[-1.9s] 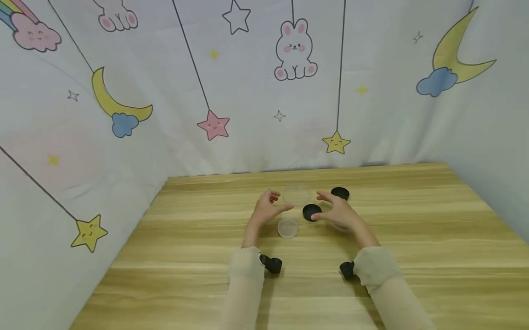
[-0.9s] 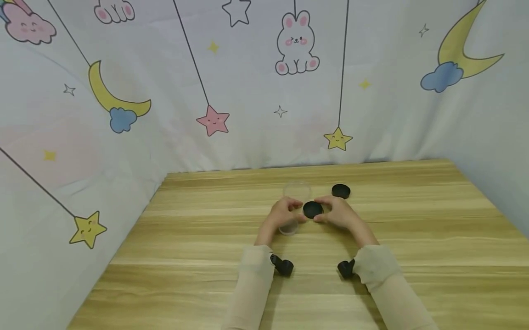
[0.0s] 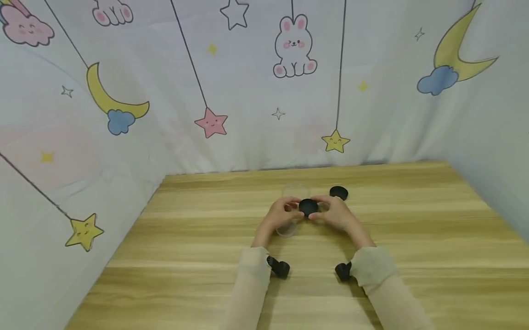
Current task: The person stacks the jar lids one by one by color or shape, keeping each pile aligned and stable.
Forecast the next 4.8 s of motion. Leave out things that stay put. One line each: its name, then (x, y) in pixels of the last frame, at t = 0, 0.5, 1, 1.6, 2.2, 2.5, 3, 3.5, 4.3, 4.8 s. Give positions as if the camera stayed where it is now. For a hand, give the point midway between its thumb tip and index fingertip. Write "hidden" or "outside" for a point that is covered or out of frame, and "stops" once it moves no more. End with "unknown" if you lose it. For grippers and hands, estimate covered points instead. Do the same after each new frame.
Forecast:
black jar lid: (308, 207) (305, 197) (294, 186) (255, 205) (247, 223) (246, 224) (248, 227) stops
left hand: (297, 206) (296, 196) (285, 186) (248, 204) (241, 223) (239, 225) (239, 226) (240, 227) (237, 214) (258, 186)
right hand: (304, 204) (301, 195) (292, 186) (253, 203) (245, 221) (243, 222) (245, 225) (245, 227) (248, 212) (270, 181)

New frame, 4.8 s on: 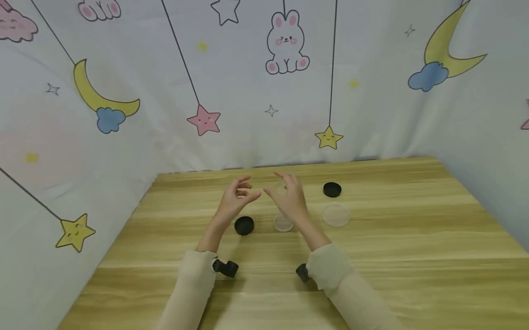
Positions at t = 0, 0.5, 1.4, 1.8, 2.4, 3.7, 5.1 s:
black jar lid: (331, 190) (331, 190) (331, 190) (331, 190) (332, 190) (331, 190) (328, 157)
left hand: (251, 184) (290, 170) (319, 178) (321, 185) (321, 189) (322, 192) (317, 160)
right hand: (264, 179) (307, 163) (339, 173) (339, 179) (334, 185) (330, 189) (328, 159)

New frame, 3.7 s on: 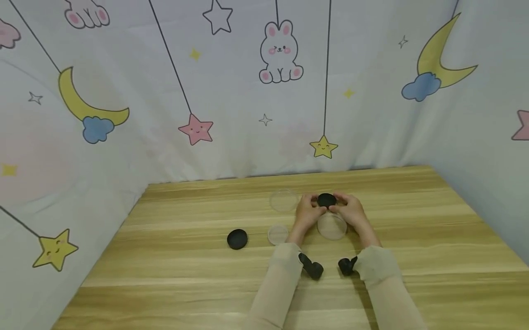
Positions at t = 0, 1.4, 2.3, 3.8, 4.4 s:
black jar lid: (326, 200) (323, 167) (247, 181) (234, 223) (234, 233)
left hand: (317, 201) (313, 170) (237, 185) (228, 221) (229, 231)
right hand: (326, 198) (323, 168) (248, 180) (233, 220) (232, 230)

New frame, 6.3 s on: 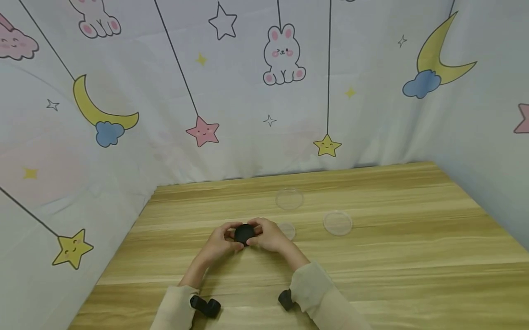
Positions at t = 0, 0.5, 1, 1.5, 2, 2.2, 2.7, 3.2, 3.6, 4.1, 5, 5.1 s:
left hand: (239, 233) (239, 232) (239, 231) (238, 231) (236, 223) (237, 211) (257, 185) (270, 184) (270, 189) (273, 191) (279, 199) (279, 200)
right hand: (243, 231) (242, 231) (242, 229) (243, 229) (246, 218) (252, 208) (292, 184) (294, 186) (294, 191) (291, 195) unknown

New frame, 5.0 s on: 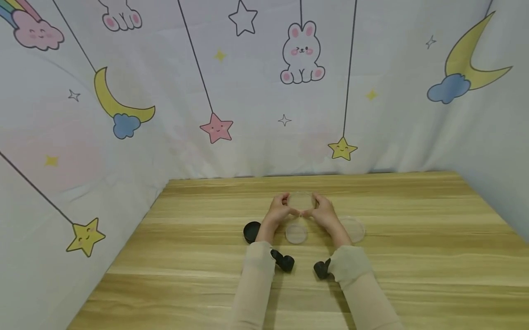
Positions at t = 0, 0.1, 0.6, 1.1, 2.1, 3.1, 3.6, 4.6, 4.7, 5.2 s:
large clear plastic lid: (301, 202) (301, 202) (301, 201) (302, 201) (304, 199) (305, 192) (306, 187) (313, 173) (315, 172) (321, 173)
left hand: (290, 201) (290, 201) (290, 201) (291, 201) (292, 198) (292, 191) (294, 186) (302, 177) (304, 176) (307, 174)

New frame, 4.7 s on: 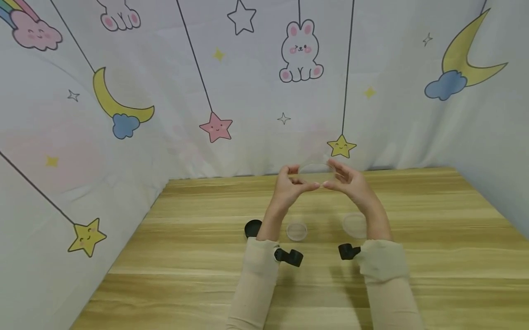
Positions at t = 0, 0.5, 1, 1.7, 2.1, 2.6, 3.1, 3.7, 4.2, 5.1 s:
large clear plastic lid: (315, 170) (321, 170) (330, 185) (331, 210) (333, 220) (331, 229) (333, 230) (332, 231) (331, 231) (335, 237)
left hand: (304, 174) (307, 172) (316, 186) (319, 208) (318, 218) (316, 227) (319, 228) (320, 229) (318, 228) (321, 234)
right hand: (321, 170) (326, 166) (337, 185) (338, 207) (334, 218) (331, 227) (333, 228) (333, 228) (332, 228) (337, 234)

